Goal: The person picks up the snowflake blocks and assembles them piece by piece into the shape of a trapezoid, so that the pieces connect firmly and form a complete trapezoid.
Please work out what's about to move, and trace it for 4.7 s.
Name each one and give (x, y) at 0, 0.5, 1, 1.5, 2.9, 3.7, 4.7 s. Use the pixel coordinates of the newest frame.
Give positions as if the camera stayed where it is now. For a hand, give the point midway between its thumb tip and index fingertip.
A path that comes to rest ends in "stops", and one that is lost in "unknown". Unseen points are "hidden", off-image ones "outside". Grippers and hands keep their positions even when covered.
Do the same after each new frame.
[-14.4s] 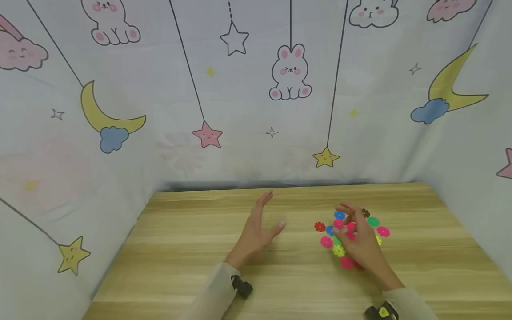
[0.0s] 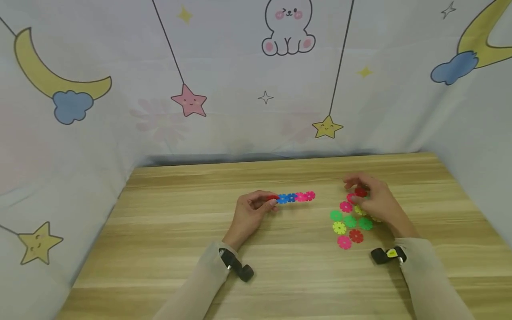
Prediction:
pink snowflake block: (352, 197) (352, 198) (336, 198) (322, 197) (320, 198) stops
right hand: (340, 189) (345, 194) (324, 193) (314, 194) stops

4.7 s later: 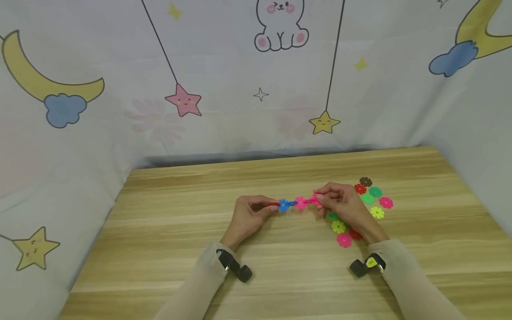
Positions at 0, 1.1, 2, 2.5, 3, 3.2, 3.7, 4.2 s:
red snowflake block: (274, 204) hidden (268, 231) (267, 230) (267, 232) (266, 233) (271, 237) (272, 240)
blue snowflake block: (283, 205) (277, 221) (277, 224) (276, 224) (276, 225) (275, 226) (278, 230) (279, 233)
blue snowflake block: (292, 204) (285, 217) (282, 217) (281, 217) (281, 218) (280, 219) (283, 222) (284, 226)
pink snowflake block: (301, 204) (293, 212) (289, 209) (289, 209) (289, 211) (289, 212) (292, 215) (292, 218)
pink snowflake block: (310, 201) (301, 208) hidden hidden hidden hidden hidden hidden
pink snowflake block: (318, 200) (309, 205) (300, 194) (299, 195) (299, 196) (300, 198) (301, 200) (301, 204)
pink snowflake block: (340, 205) (340, 205) (340, 205) (338, 204) (319, 198) (316, 195) (311, 195) (311, 201)
left hand: (272, 205) (286, 195) (291, 191) (290, 190) (291, 191) (291, 193) (293, 197) (293, 201)
right hand: (308, 194) (302, 194) (329, 198) (325, 199) (311, 196) (308, 195) (305, 196) (304, 203)

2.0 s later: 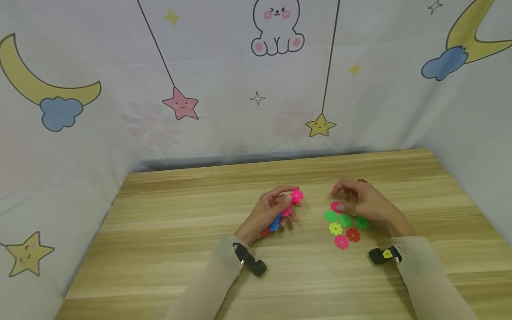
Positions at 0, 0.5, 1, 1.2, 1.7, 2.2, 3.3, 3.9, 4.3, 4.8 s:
red snowflake block: (266, 233) (264, 232) (264, 234) (264, 235) (269, 239) (270, 243) (263, 240) stops
blue snowflake block: (274, 226) (273, 226) (273, 227) (273, 228) (275, 232) (277, 236) (270, 233) stops
blue snowflake block: (279, 219) (278, 219) (278, 220) (278, 221) (281, 224) (281, 228) (275, 225) stops
pink snowflake block: (286, 211) (286, 211) (286, 213) (287, 214) (289, 217) (289, 220) (282, 217) stops
pink snowflake block: (297, 196) (296, 197) (297, 198) (297, 200) (299, 202) (298, 206) (291, 202) stops
pink snowflake block: (335, 206) (334, 205) (316, 199) (313, 197) (308, 196) (308, 202) (301, 199) (301, 200) stops
green snowflake block: (331, 216) (331, 216) (331, 216) (331, 216) (331, 216) (331, 216) (331, 216) (329, 214) (326, 200) (310, 198)
left hand: (288, 193) (287, 192) (288, 193) (289, 195) (290, 199) (291, 203) (289, 196) stops
right hand: (326, 200) (322, 201) (308, 198) (305, 197) (302, 198) (301, 205) (317, 208) (316, 211) (313, 203) (302, 196)

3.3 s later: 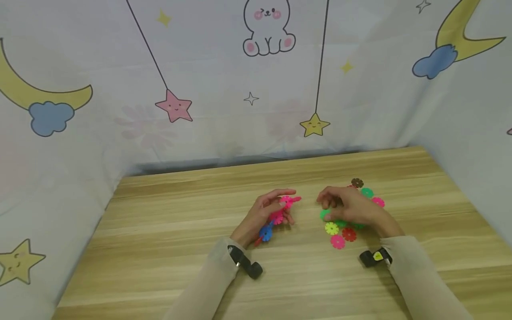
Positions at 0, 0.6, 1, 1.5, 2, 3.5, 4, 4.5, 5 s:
blue snowflake block: (270, 226) (271, 226) (270, 227) (268, 227) (265, 224) (261, 223) stops
pink snowflake block: (277, 218) (278, 218) (278, 220) (275, 220) (272, 217) (267, 215) stops
pink snowflake block: (286, 203) (286, 204) (285, 205) (284, 205) (281, 201) (272, 196) stops
pink snowflake block: (296, 199) (296, 200) (296, 202) (293, 203) (289, 199) (281, 194) (280, 192) (281, 194) hidden
green snowflake block: (326, 215) (324, 213) (321, 200) (305, 198) (299, 197) (289, 192) stops
brown snowflake block: (357, 182) (357, 182) (357, 182) (357, 182) (357, 182) (355, 180) (340, 174) (317, 182) (301, 190)
left hand: (284, 197) (285, 198) (285, 199) (283, 199) (281, 197) (280, 188) stops
right hand: (313, 208) (311, 211) (309, 203) (297, 196) (290, 193) (344, 177) (331, 174) (310, 180) (295, 189)

